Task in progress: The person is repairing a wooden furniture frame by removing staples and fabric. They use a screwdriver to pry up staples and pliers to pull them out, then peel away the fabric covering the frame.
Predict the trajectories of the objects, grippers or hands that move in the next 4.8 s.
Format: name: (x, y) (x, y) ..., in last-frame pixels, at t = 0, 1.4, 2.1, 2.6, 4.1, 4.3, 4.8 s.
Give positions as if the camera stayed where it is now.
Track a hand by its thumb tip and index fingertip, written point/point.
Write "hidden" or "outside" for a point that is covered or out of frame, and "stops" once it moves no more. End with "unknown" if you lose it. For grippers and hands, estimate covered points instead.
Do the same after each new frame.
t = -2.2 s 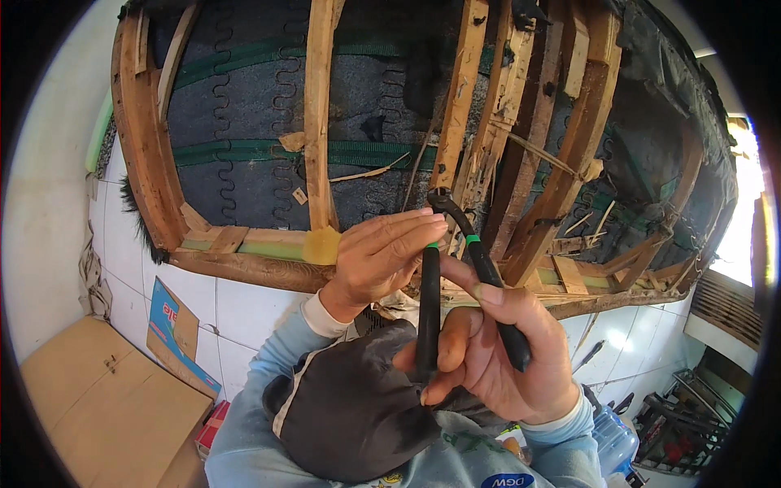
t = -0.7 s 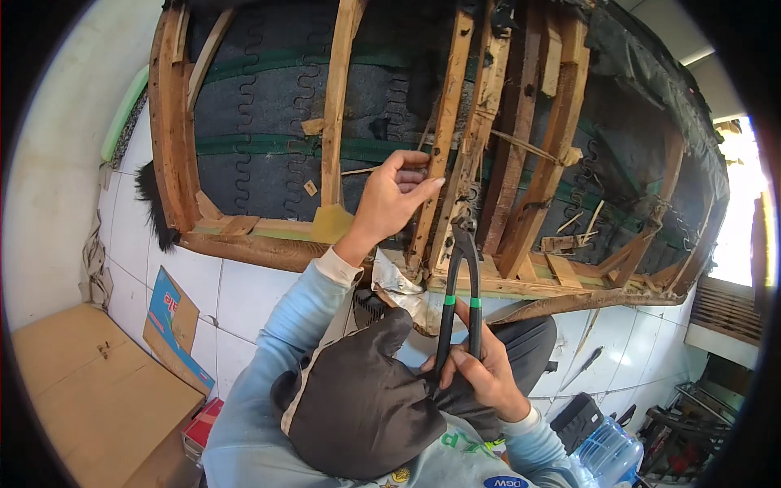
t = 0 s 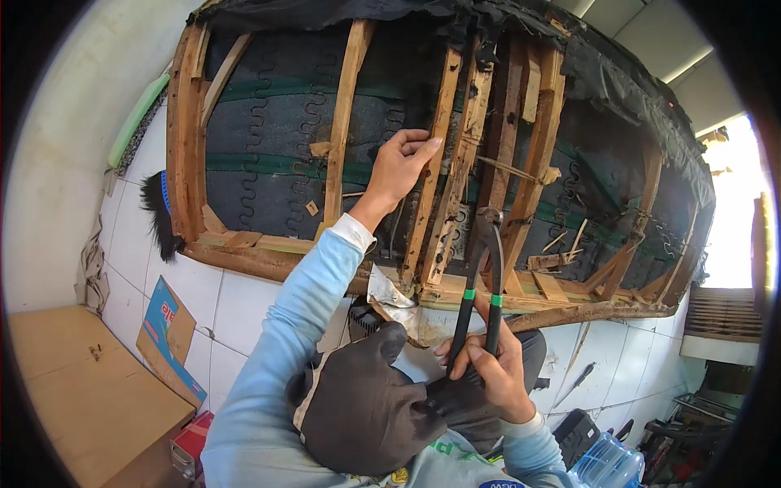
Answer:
black pliers with green bands: (483, 287) (484, 173) (506, 130) (504, 99) (476, 84) (474, 81) (480, 100)
left hand: (438, 142)/(428, 136) (455, 89)/(440, 85) (459, 95)/(448, 91) (471, 117)/(450, 88) (476, 108)/(453, 94) (476, 108)/(454, 94) (471, 113)/(452, 91)
right hand: (473, 352)/(474, 294) (489, 230)/(480, 187) (546, 182)/(530, 143) (566, 120)/(530, 90) (533, 81)/(538, 77) (528, 75)/(532, 70) (530, 128)/(528, 114)

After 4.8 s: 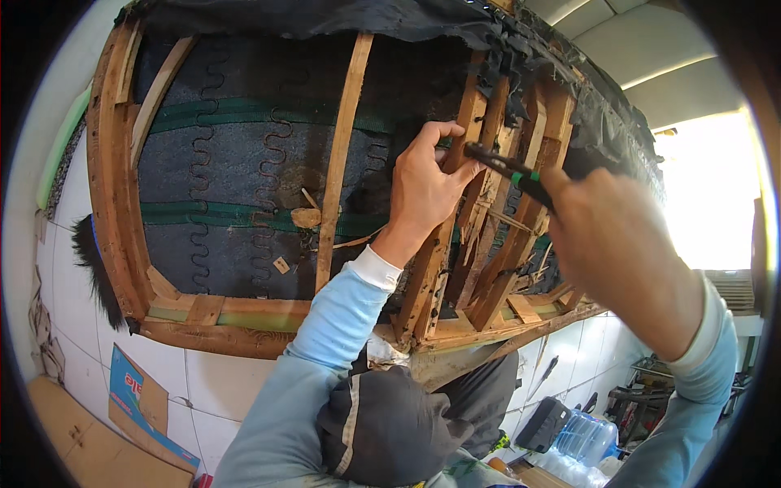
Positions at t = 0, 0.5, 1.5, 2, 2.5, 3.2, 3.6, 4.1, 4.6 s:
black pliers with green bands: (515, 173) (520, 183) (518, 151) (513, 156) (543, 175) (503, 204) (489, 206) (436, 291) (410, 346)
left hand: (477, 162)/(456, 132) (480, 168)/(454, 130) (486, 158)/(453, 129) (482, 158)/(452, 127) (482, 158)/(455, 126) (408, 106)/(435, 119) (409, 107)/(436, 120) (450, 236)/(467, 234) (426, 299)/(430, 298)
right hand: (569, 223)/(567, 203) (570, 229)/(559, 189) (586, 162)/(587, 155) (566, 178)/(568, 161) (585, 201)/(584, 191) (499, 247)/(515, 211) (493, 246)/(505, 209) (461, 331)/(467, 308) (451, 391)/(454, 380)

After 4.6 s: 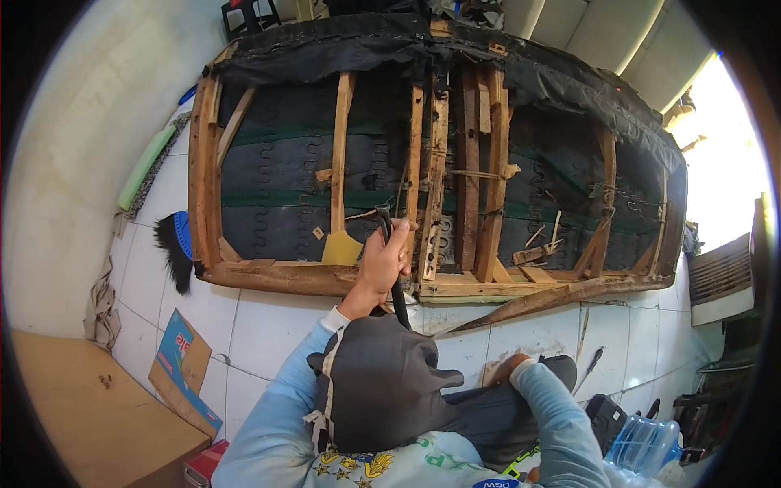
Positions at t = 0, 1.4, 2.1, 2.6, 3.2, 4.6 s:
black pliers with green bands: (393, 268) (482, 258) (508, 284) (526, 295) (446, 321) (395, 258)
left hand: (396, 220)/(407, 229) (425, 99)/(408, 85) (398, 75)/(387, 76) (343, 113)/(331, 79) (381, 281)/(368, 295) (412, 290)/(403, 291)
right hand: (481, 384)/(487, 377) (469, 298)/(468, 278) (489, 318)/(487, 303) (503, 327)/(500, 305) (450, 355)/(447, 334) (445, 259)/(428, 250)

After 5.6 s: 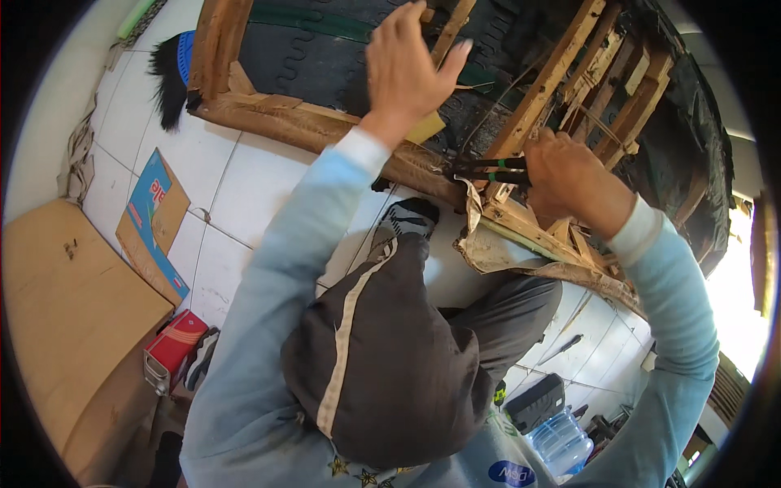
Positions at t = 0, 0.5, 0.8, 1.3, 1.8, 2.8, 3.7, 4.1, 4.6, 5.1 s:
black pliers with green bands: (495, 170) (493, 237) (512, 318) (516, 317) (506, 336) (497, 349) hidden hidden hidden hidden
black-handled screwdriver: (574, 347) (574, 347) (574, 347) (574, 347) (574, 347) (592, 351) (505, 230) (501, 221) (488, 216) (494, 209)
brown upholstery fabric with white backing: (470, 207) (472, 233) (462, 213) (458, 220) (449, 214) (447, 210) (461, 224) (461, 218) (465, 220) (452, 217)
left hand: (462, 48)/(430, 16) (467, 41)/(432, 20) (452, 43)/(412, 2) (437, 184)/(415, 197) (440, 172)/(418, 189) (425, 183)/(398, 190) (446, 203)/(432, 209) (449, 209)/(436, 216) (455, 213)/(451, 216) (432, 220)/(433, 221)
right hand: (542, 180)/(537, 163) (527, 288)/(535, 258) (521, 358)/(533, 331) (517, 349)/(532, 310) (494, 353)/(516, 341) (594, 364)/(596, 337) (519, 253)/(519, 232) (516, 247)/(516, 225) (494, 239)/(494, 220) (504, 233)/(496, 206)

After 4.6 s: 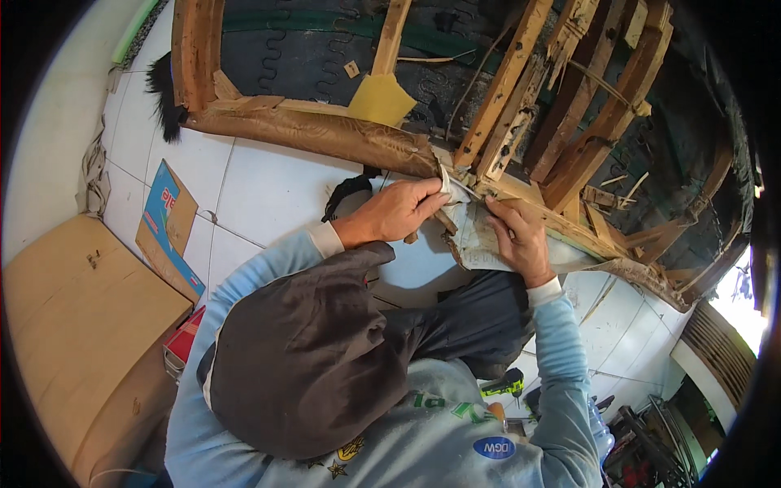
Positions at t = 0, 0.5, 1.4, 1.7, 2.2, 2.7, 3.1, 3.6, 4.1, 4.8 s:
black-handled screwdriver: (481, 199) (473, 192) (477, 202) (389, 213) (451, 201) (455, 187) (423, 180) (421, 179) (408, 180) (383, 200)
brown upholstery fabric with white backing: (456, 205) (444, 202) (447, 208) (379, 185) (418, 200) (392, 188) (377, 183) (370, 179) (362, 179) (357, 191)
left hand: (446, 197)/(444, 200) (424, 206)/(428, 207) (446, 217)/(435, 214) (424, 225)/(419, 229) (400, 152)/(396, 185) (381, 165)/(379, 187) (383, 166)/(377, 191) (383, 168)/(378, 186) (378, 175)/(373, 189) (333, 136)/(341, 167)
right hand: (494, 223)/(491, 203) (493, 218)/(482, 188) (478, 211)/(478, 192) (408, 238)/(408, 221) (472, 220)/(471, 207) (476, 206)/(475, 191) (431, 188)/(429, 173) (430, 195)/(434, 171) (415, 192)/(415, 176) (403, 223)/(398, 200)

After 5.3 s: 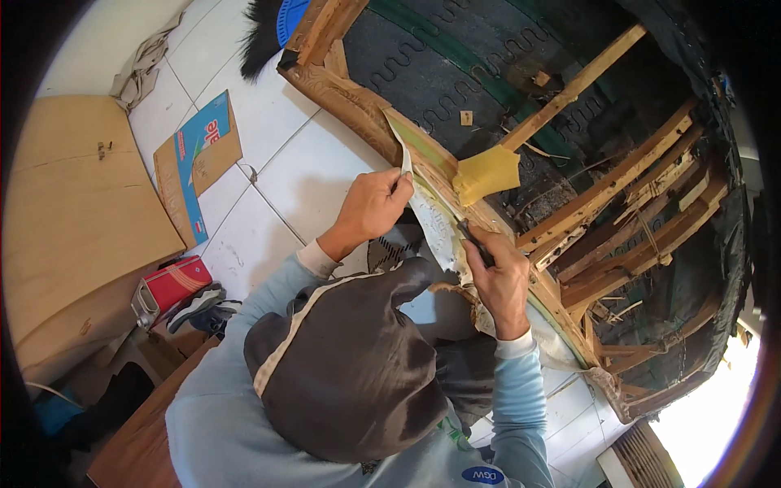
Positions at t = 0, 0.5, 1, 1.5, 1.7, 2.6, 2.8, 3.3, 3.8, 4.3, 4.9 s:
black-handled screwdriver: (463, 227) (441, 205) (412, 212) (428, 205) (408, 194) (414, 210) (409, 210) (394, 212) (395, 206) (391, 191) (345, 78)
brown upholstery fabric with white backing: (437, 232) (421, 220) (399, 191) (393, 210) (368, 190) (373, 198) (373, 198) (373, 198) (365, 188) (352, 171) (359, 175)
small black fabric scrap: (288, 59) (288, 59) (288, 59) (288, 59) (288, 59) (293, 56) (277, 57) (258, 90) stops
left hand: (410, 177)/(398, 194) (406, 185)/(397, 198) (390, 164)/(389, 185) (361, 175)/(362, 193) (354, 157)/(349, 184) (306, 53)/(281, 78) (296, 55)/(278, 71) (276, 94)/(250, 97) (300, 74)/(296, 94) (283, 86)/(288, 101) (295, 80)/(294, 90)
right hand: (470, 243)/(475, 228) (443, 220)/(450, 208) (423, 231)/(425, 216) (434, 225)/(439, 207) (414, 214)/(421, 196) (421, 232)/(427, 216) (420, 233)/(425, 216) (408, 234)/(410, 216) (407, 229)/(408, 211) (405, 212)/(405, 192) (359, 86)/(358, 75)

